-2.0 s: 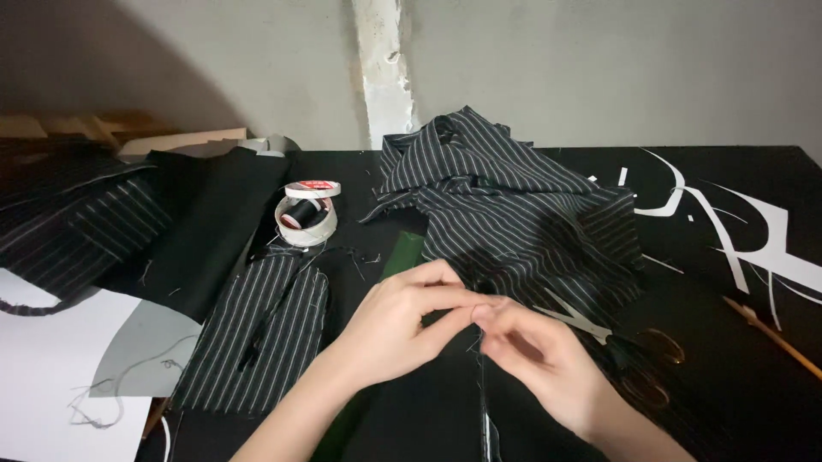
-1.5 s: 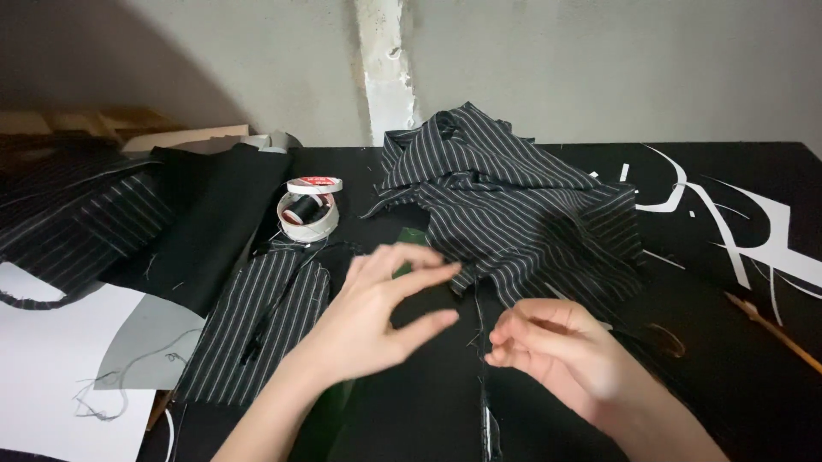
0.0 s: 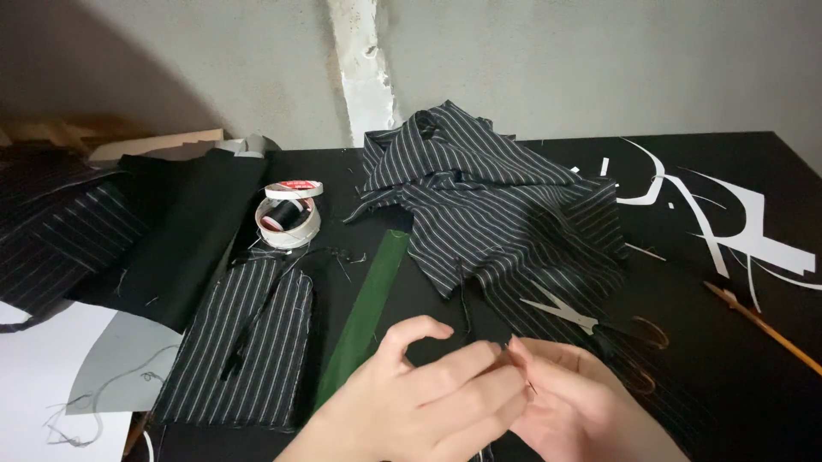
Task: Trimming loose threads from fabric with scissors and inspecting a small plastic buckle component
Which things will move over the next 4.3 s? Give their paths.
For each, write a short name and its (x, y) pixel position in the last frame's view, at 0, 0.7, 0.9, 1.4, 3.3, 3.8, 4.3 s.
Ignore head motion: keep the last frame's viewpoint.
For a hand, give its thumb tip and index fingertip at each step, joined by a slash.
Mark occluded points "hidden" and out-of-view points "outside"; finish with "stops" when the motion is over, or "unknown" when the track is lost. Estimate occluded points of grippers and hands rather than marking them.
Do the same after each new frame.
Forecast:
left hand: (487, 398)/(522, 390) (499, 412)/(509, 409) (502, 410)/(514, 413) (503, 415)/(528, 409) (520, 447)/(550, 435) (513, 442)/(548, 443) (514, 457)/(543, 437)
right hand: (512, 347)/(522, 373) (520, 356)/(507, 375) (523, 361)/(516, 383) (486, 363)/(486, 363) unknown

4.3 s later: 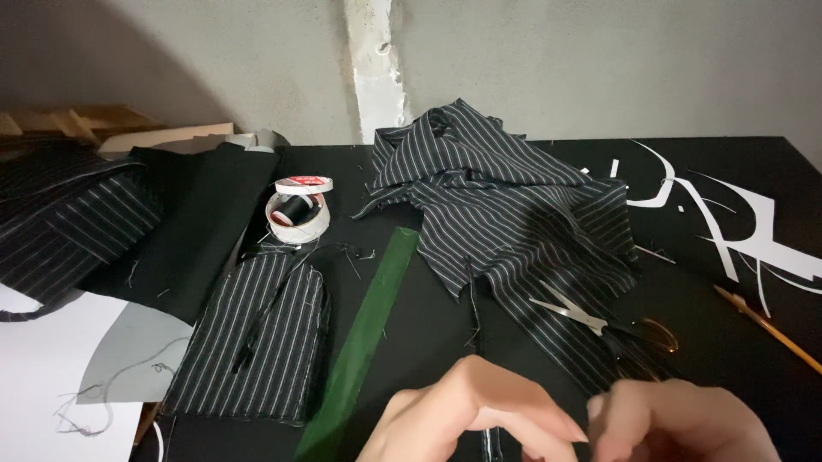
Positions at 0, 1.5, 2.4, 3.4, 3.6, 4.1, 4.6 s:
small needle with black thread: hidden hidden hidden (586, 456) (571, 415) (549, 372) (550, 374)
left hand: (548, 454)/(575, 435) (516, 425)/(560, 425) (525, 419)/(546, 413) (538, 434)/(581, 444) (557, 409)/(545, 396) (528, 370)/(536, 365) (532, 366)/(537, 369)
right hand: (614, 460)/outside (634, 455)/outside outside outside/(583, 455) (585, 425)/(571, 420) (577, 388)/(554, 365) (568, 386)/(547, 364)

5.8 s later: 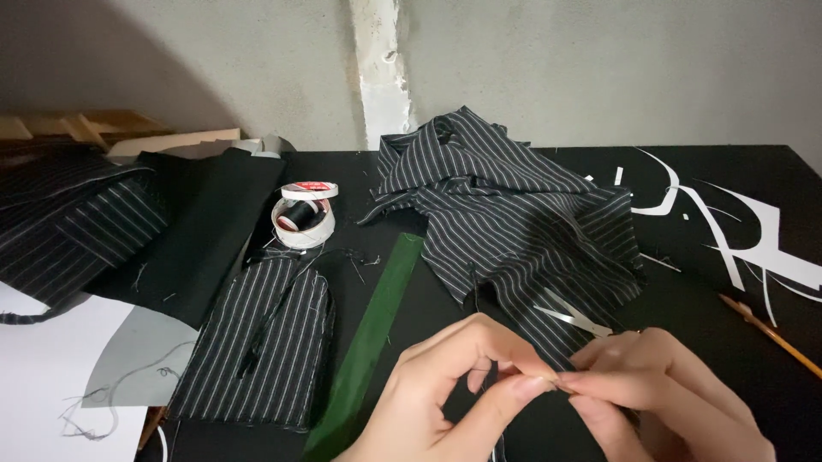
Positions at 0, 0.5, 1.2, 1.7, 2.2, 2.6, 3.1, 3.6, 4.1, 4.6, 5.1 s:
right hand: (575, 376)/(552, 380) (568, 375)/(550, 377) (570, 371)/(551, 376) (570, 372)/(553, 380) (568, 375)/(552, 381) (567, 370)/(554, 382) (566, 375)/(558, 380) (570, 371)/(552, 377) (562, 369)/(549, 376) (566, 369)/(553, 378) (560, 384)/(547, 373)

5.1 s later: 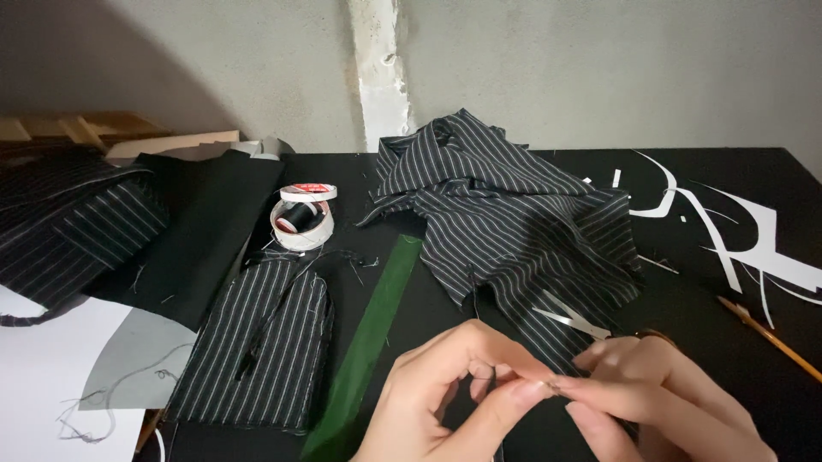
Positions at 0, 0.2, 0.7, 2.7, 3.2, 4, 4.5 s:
scissors with black and amber handles: (597, 331) (597, 331) (597, 331) (597, 331) (597, 331) (597, 331) (656, 352)
small needle with black thread: (554, 388) (551, 387) (552, 385) (337, 251) (335, 254) (356, 268) (359, 265)
left hand: (542, 378)/(544, 381) (542, 379)/(546, 377) (543, 379)/(542, 381) (345, 254)/(353, 248) (338, 258)/(343, 248) (353, 268)/(350, 270) (354, 265)/(353, 268)

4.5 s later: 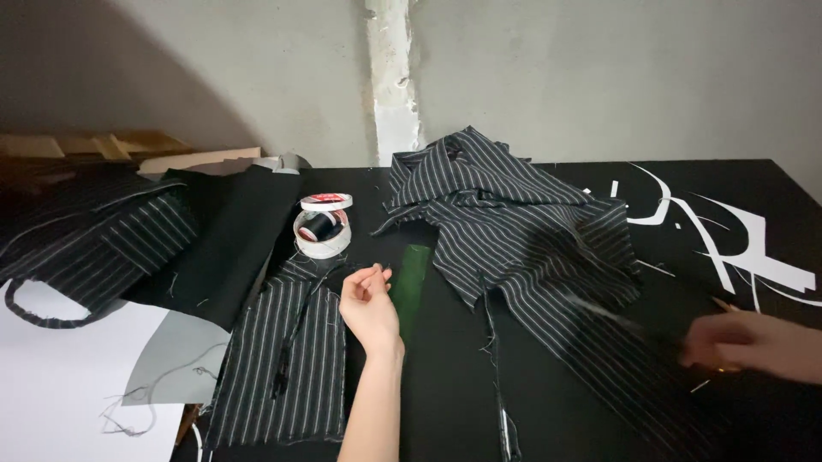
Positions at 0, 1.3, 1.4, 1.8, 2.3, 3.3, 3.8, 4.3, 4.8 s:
scissors with black and amber handles: (655, 334) (456, 245) (502, 242) (618, 289) stops
small needle with black thread: (381, 269) (385, 267) (393, 263) (469, 266) (543, 319) (554, 328) (559, 331) (569, 336) (566, 348)
left hand: (377, 269)/(376, 272) (384, 278)/(382, 278) (389, 273)/(388, 275) (467, 264)/(452, 282) (543, 317)/(528, 329) (549, 330)/(528, 338) (551, 334)/(528, 333) (556, 341)/(533, 335) (563, 357)/(547, 333)
right hand: (710, 351)/(681, 361) (461, 258)/(489, 264) (504, 267)/(527, 271) (624, 322)/(642, 297) (543, 330)/(533, 325) (556, 347)/(549, 349) (560, 348)/(554, 349) (581, 344)/(570, 335) (568, 342)/(565, 358)

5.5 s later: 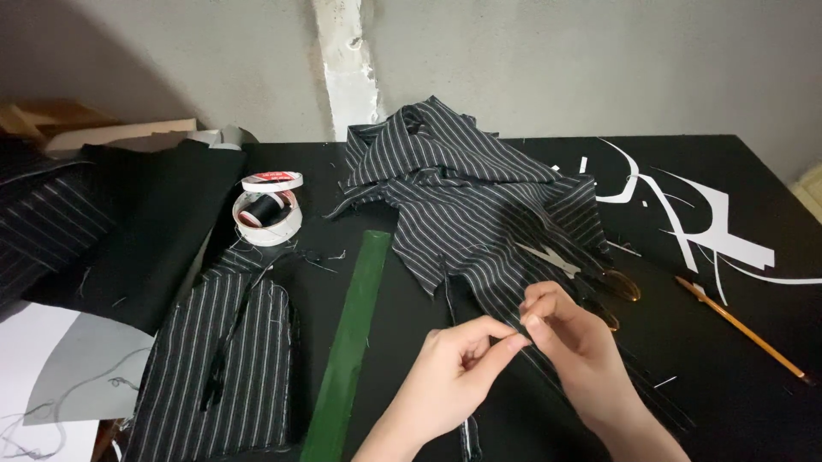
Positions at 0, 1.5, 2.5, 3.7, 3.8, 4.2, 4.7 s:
small needle with black thread: (525, 332) (496, 333) (488, 362) (468, 333) (469, 333) (465, 332) (460, 328)
left hand: (522, 345)/(522, 355) (492, 352)/(502, 374) (482, 350)/(486, 377) (452, 342)/(452, 366) (453, 343)/(455, 367) (456, 336)/(454, 363) (452, 322)/(457, 348)
right hand: (530, 319)/(529, 337) (513, 331)/(498, 328) (489, 367)/(516, 364) (514, 342)/(528, 340) (513, 342)/(525, 339) (500, 347)/(498, 354) (505, 350)/(488, 325)

